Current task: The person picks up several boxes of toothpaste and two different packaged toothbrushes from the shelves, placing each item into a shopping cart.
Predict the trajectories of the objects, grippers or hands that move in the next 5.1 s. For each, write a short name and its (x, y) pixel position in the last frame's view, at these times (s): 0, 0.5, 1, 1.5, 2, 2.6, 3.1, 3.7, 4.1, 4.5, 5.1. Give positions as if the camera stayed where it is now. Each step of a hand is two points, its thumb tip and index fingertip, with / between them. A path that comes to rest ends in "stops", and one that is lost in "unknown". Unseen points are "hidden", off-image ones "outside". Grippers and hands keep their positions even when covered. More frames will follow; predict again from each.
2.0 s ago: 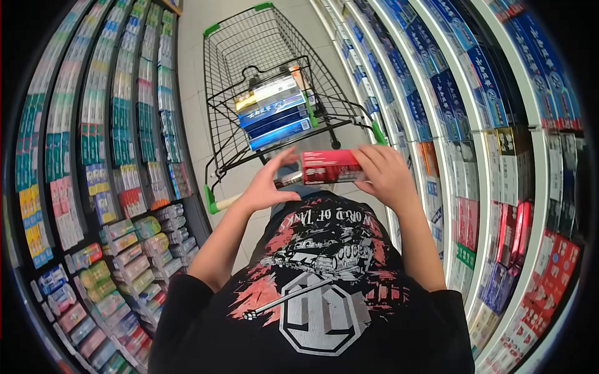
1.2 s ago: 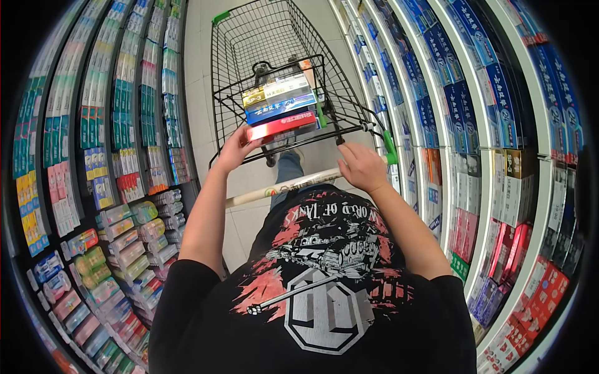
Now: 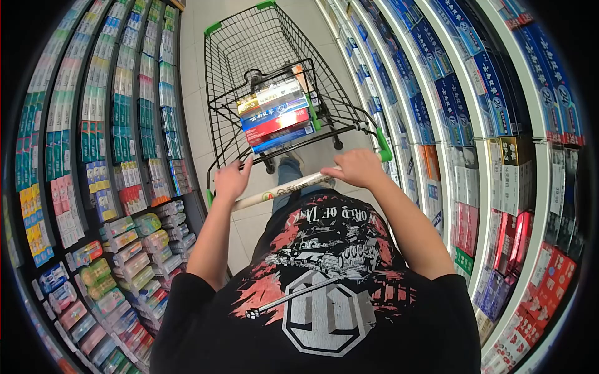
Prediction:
wire shopping cart with green trim: (271, 92) (268, 89) (270, 90) (286, 103) (292, 115) (291, 145) (298, 167) (300, 182) (302, 183) (299, 185) (296, 181)
purple toothpaste box: hidden hidden hidden hidden (501, 293) (501, 293) (501, 293) (501, 293) (503, 294) (504, 279) (406, 293)
left hand: (252, 160)/(240, 167) (259, 151)/(246, 167) (259, 152)/(243, 167) (261, 160)/(247, 172) (267, 180)/(249, 191) (271, 217)/(255, 221) (280, 239)/(264, 241) (281, 253)/(268, 251) (282, 263)/(270, 261) (280, 263)/(267, 262) (296, 289)/(282, 273)
right hand: (327, 172)/(346, 167) (343, 178)/(349, 171) (348, 179)/(350, 171) (346, 190)/(350, 182) (351, 209)/(353, 202) (353, 248)/(354, 240) (356, 263)/(358, 257) (361, 281)/(362, 275) (482, 308)/(496, 314) (495, 292)/(502, 298) (404, 310)/(410, 308)

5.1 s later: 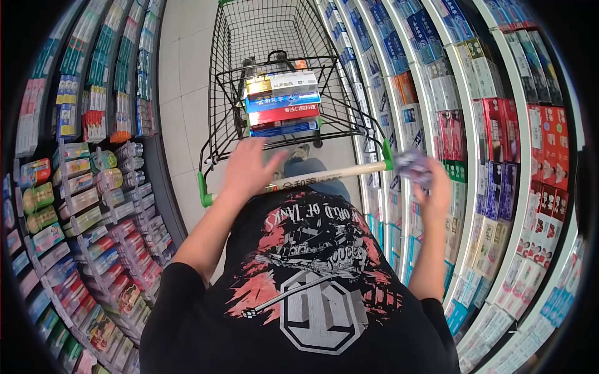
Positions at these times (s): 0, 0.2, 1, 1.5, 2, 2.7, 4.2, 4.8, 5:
wire shopping cart with green trim: (277, 79) (277, 79) (277, 79) (277, 79) (277, 79) (278, 74) (304, 133) (304, 148) (304, 152)
purple toothpaste box: (414, 168) (327, 162) (285, 98) (287, 97) (315, 192) stops
left hand: (281, 155)/(261, 144) (316, 174)/(315, 143) (256, 110)/(238, 105) (258, 97)/(245, 90) (254, 153)/(242, 142) (266, 158)/(252, 142) (280, 228)/(271, 214) (286, 250)/(278, 236) (286, 253)/(279, 240)
right hand: (420, 182)/(431, 159) (348, 174)/(346, 147) (322, 117)/(335, 98) (306, 96)/(317, 84) (340, 147)/(351, 128) (346, 150)/(354, 128) (377, 221)/(381, 206) (484, 259)/(499, 260) (483, 259)/(496, 262)

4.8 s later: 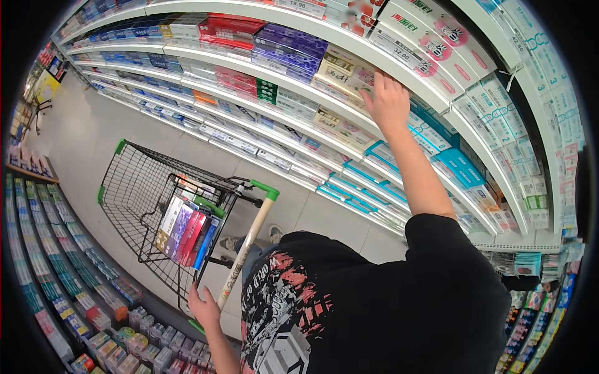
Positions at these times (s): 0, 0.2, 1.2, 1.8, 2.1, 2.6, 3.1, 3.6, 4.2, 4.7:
large cream toothpaste pack: (356, 75) (356, 76) (252, 253) (225, 233) (214, 180) (213, 186) (210, 185) stops
left hand: (204, 289)/(194, 284) (208, 291)/(198, 286) (259, 300)/(199, 261) (166, 283)/(169, 276) (184, 292)/(184, 303) (180, 289)/(183, 302) (182, 290)/(184, 301) (178, 288)/(181, 297) stops
right hand: (366, 93)/(377, 70) (369, 95)/(382, 75) (286, 235)/(266, 237) (240, 221)/(239, 206) (214, 171)/(226, 157) (203, 180)/(216, 163) (197, 179)/(211, 168) (206, 163)/(212, 146) (362, 137)/(366, 128) (428, 140)/(441, 127)

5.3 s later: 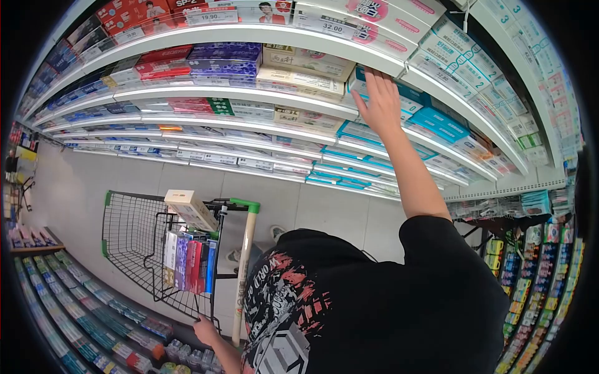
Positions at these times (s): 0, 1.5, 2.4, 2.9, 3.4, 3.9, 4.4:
wire shopping cart with green trim: (170, 251) (171, 250) (168, 263) (166, 263) (167, 263) stops
large cream toothpaste pack: (309, 62) (283, 125) (168, 343) (186, 311) (185, 305) stops
left hand: (199, 315)/(200, 323) (194, 314)/(187, 321) (166, 358)/(172, 362) (178, 314)/(182, 323) (175, 308)/(181, 316) (171, 309)/(176, 314) (214, 323)/(204, 324)
right hand: (355, 92)/(366, 69) (337, 133)/(327, 114) (236, 246)/(232, 239) (238, 245)/(246, 237) (237, 244)/(245, 237) (237, 244)/(245, 236) (261, 241)/(251, 231)

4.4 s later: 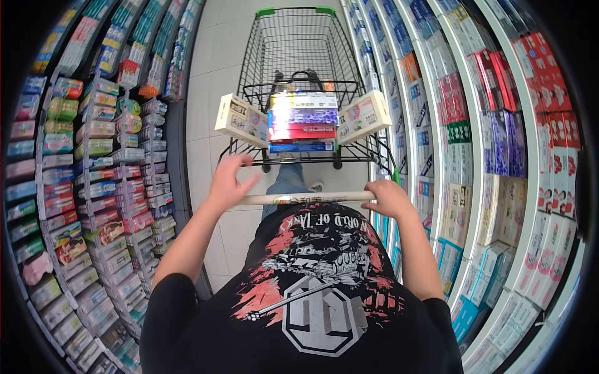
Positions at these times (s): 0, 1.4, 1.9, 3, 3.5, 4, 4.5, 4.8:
wire shopping cart with green trim: (301, 93) (331, 97) (326, 136) (324, 193) (322, 195) (304, 196) (297, 198) (298, 200)
teal and white toothpaste box: (485, 278) (485, 278) (485, 278) (485, 278) (484, 277) (485, 276) (465, 276) (359, 240)
left hand: (258, 174)/(250, 160) (257, 171)/(251, 166) (261, 212)/(254, 206) (271, 277)/(251, 268) (272, 284)/(251, 273) stops
right hand: (364, 206)/(370, 193) (367, 177)/(366, 171) (366, 202)/(367, 199) (450, 291)/(465, 292) (474, 289)/(487, 292) (479, 284)/(491, 287) (457, 287)/(472, 288) (374, 259)/(379, 250)

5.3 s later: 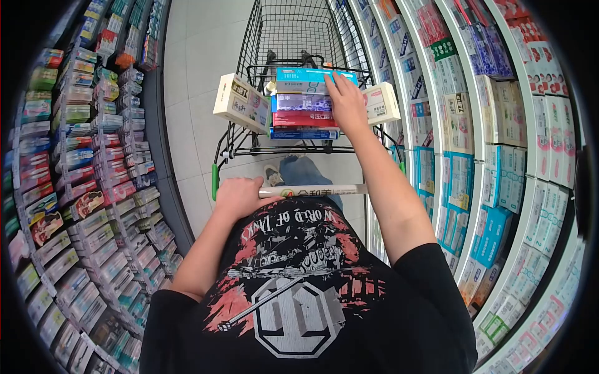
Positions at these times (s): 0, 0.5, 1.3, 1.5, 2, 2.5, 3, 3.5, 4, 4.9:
wire shopping cart with green trim: (301, 79) (325, 80) (327, 90) (325, 85) (313, 76) (303, 71) (303, 56) (306, 84) (292, 125) (228, 229)
left hand: (282, 201)/(253, 192) (276, 196)/(251, 188) (266, 193)/(248, 187) (264, 192)/(248, 185) (261, 194)/(245, 187) (261, 186)/(248, 176) (259, 181)/(247, 169) (263, 201)/(253, 191) (264, 238)/(253, 229) (240, 288)/(234, 286)
right hand: (336, 94)/(328, 76) (403, 159)/(409, 144) (431, 228)/(437, 217) (376, 191)/(375, 177) (362, 188)/(363, 184) (367, 169)/(367, 165) (360, 168)/(365, 163) (364, 189)/(366, 182) (359, 211)/(360, 203) (320, 252)/(325, 245)

